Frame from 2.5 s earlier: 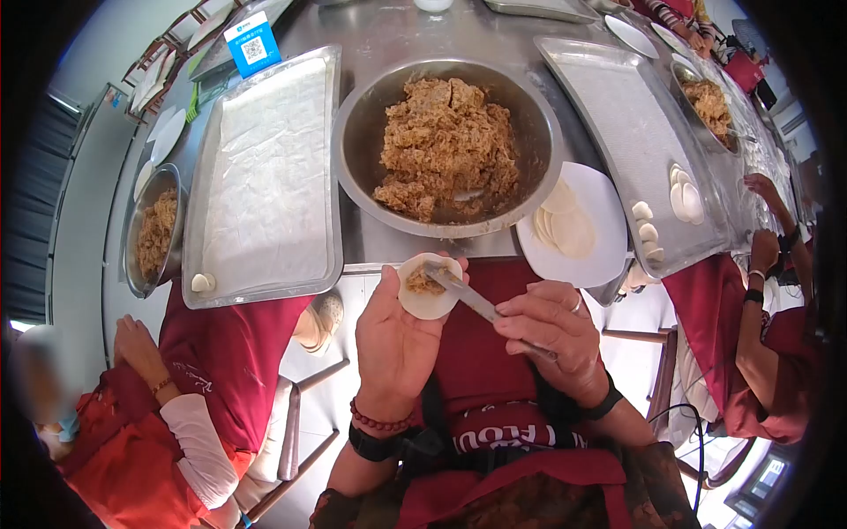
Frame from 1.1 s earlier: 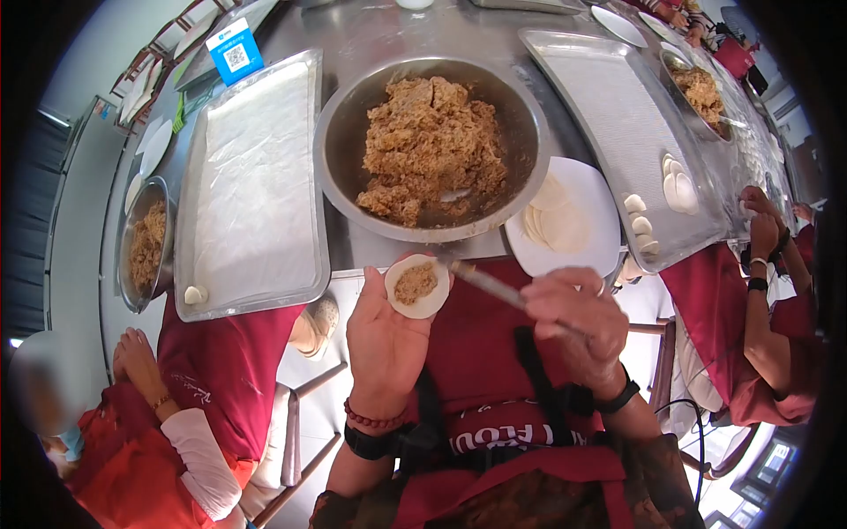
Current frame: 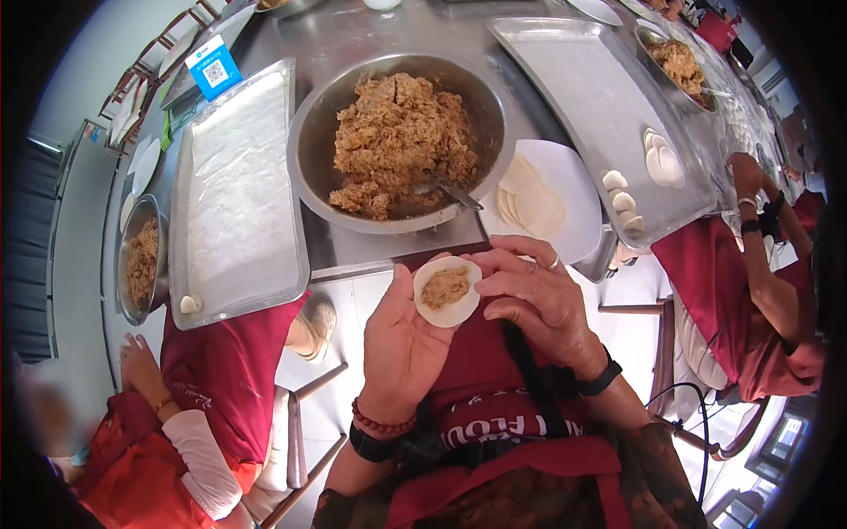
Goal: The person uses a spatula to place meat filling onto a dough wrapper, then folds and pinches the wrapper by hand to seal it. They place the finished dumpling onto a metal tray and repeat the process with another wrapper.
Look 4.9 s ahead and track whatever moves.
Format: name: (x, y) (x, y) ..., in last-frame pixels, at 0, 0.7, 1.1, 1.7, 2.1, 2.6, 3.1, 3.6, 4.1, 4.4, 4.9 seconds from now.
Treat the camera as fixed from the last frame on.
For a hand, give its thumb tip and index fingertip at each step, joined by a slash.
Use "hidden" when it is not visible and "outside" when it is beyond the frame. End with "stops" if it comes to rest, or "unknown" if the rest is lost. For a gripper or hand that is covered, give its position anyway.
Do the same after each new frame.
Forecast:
round dough wrapper with filling (dumpling): (446, 291) (481, 298) (488, 301) (463, 299) (466, 290) (478, 297) (480, 307) (483, 308) (485, 317) (480, 327) (472, 322)
left hand: (390, 270)/(441, 255) (437, 280)/(478, 262) (512, 313)/(496, 267) (481, 297)/(480, 268) (457, 307)/(455, 257) (483, 306)/(472, 258) (492, 312)/(488, 269) (487, 308)/(480, 261) (469, 304)/(490, 282) (453, 291)/(493, 284) (425, 284)/(490, 288)
right hand: (487, 313)/(482, 287) (504, 327)/(501, 309) (507, 306)/(504, 296) (481, 291)/(475, 270) (497, 292)/(470, 268) (506, 285)/(490, 270) (511, 295)/(506, 284) (510, 295)/(500, 286) (501, 305)/(496, 297) (497, 312)/(491, 304) (489, 323)/(486, 309)

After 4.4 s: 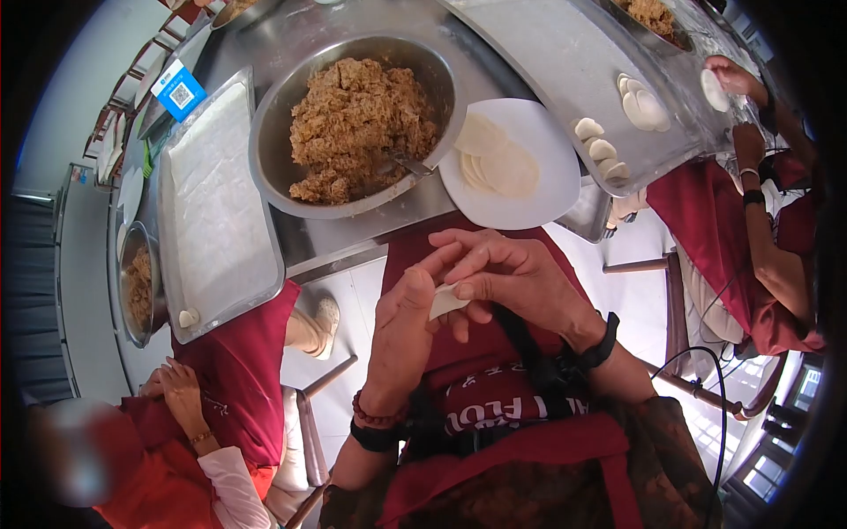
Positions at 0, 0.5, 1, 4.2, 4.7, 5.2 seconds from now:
left hand: (406, 265)/(460, 252) (385, 262)/(457, 258) (392, 254)/(471, 257) unknown

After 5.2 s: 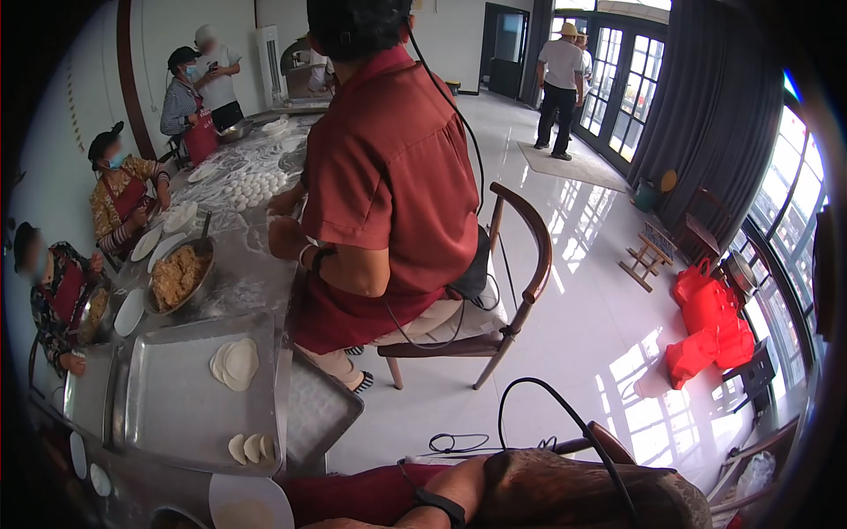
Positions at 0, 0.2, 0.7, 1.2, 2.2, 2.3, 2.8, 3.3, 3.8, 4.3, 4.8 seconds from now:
left hand: outside/(299, 520) outside/(301, 520) outside/(296, 516) outside/(294, 516) outside stops

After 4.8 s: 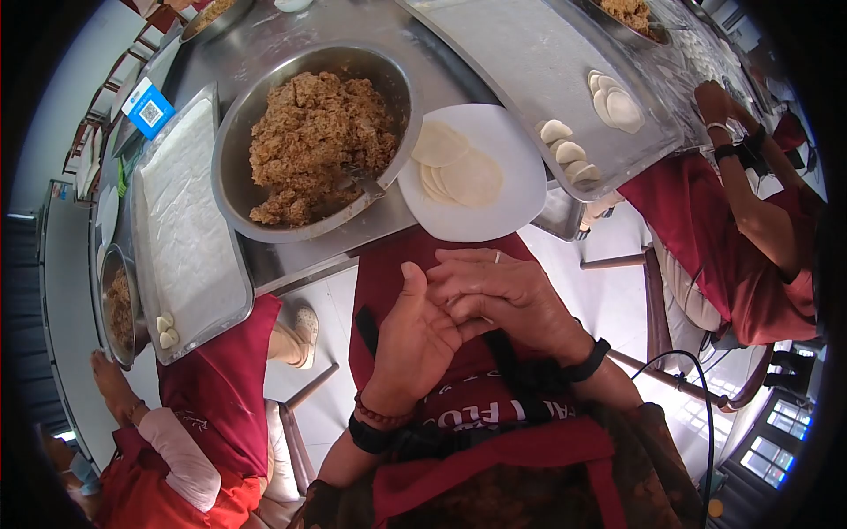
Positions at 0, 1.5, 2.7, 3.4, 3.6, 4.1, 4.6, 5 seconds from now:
round dough wrapper with filling (dumpling): hidden (458, 298) hidden (581, 207) (587, 122) (538, 114) stops
left hand: (402, 264)/(475, 262) (392, 271)/(461, 262) (421, 278)/(459, 259) (439, 264)/(488, 266) (452, 259)/(495, 261) (460, 257)/(491, 259) (466, 242)/(496, 246) (465, 239)/(492, 248)
right hand: (457, 311)/(447, 295) (470, 300)/(457, 286) (487, 322)/(476, 313) (586, 194)/(574, 193) (584, 109)/(575, 106) (533, 107)/(526, 105) (528, 111)/(523, 100) (454, 138)/(462, 128)

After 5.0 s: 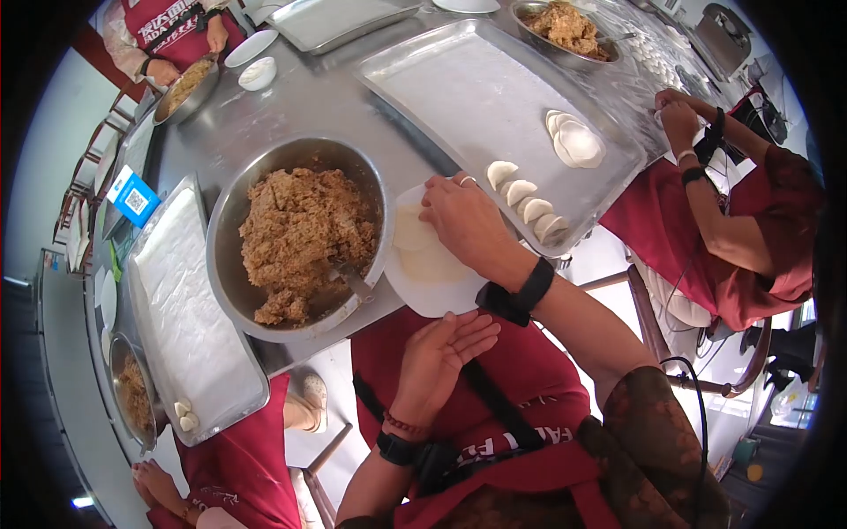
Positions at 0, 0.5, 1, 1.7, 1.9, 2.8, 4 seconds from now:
flat metal spatula: (353, 280) (353, 280) (353, 280) (353, 280) (353, 280) (348, 259) (334, 286)
round dough wrapper: (414, 227) (416, 228) (423, 314) (375, 363) (361, 369) (347, 364) (336, 358)
left hand: (450, 313)/(476, 315) (448, 310)/(474, 312) (378, 330)/(432, 313) (358, 369)/(371, 342) (344, 373)/(356, 347) (328, 362)/(343, 341) (310, 356)/(328, 333)
right hand: (427, 218)/(433, 207) (423, 210)/(428, 202) (449, 281)/(445, 290) (400, 322)/(397, 299) (377, 313)/(366, 277) (353, 271)/(350, 257) (341, 290)/(336, 284)

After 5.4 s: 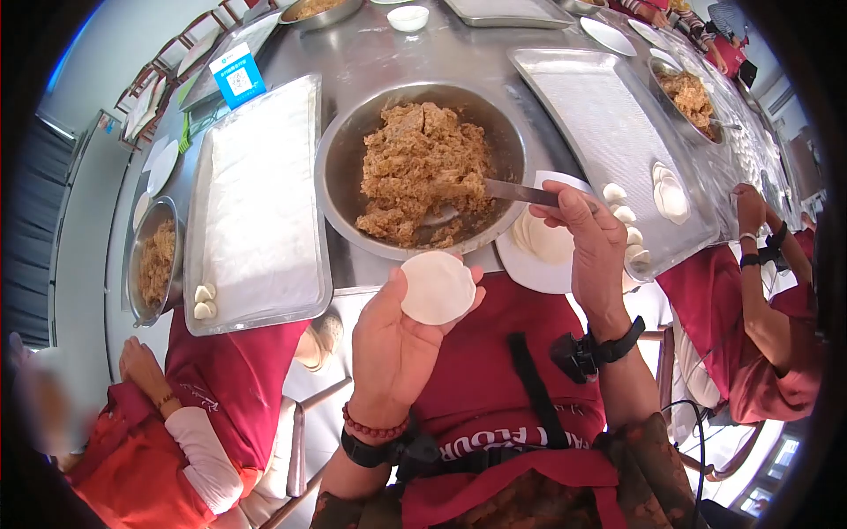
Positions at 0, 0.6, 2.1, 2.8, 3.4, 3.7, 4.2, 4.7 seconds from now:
flat metal spatula: (521, 193) (524, 142) (487, 202) (497, 236) (467, 308) (472, 316) (468, 329) (480, 218)
left hand: (393, 270)/(441, 255) (397, 265)/(441, 249) (397, 274)/(440, 267) (382, 259)/(427, 239) (379, 261)/(424, 241) (379, 270)/(428, 253) (373, 277)/(426, 269) (393, 283)/(442, 275)
right hand: (572, 192)/(545, 190) (557, 142)/(539, 138) (505, 201)/(499, 203) (544, 225)/(524, 229) (497, 358)/(487, 339) (506, 365)/(498, 347) (512, 370)/(502, 359) (507, 254)/(497, 237)

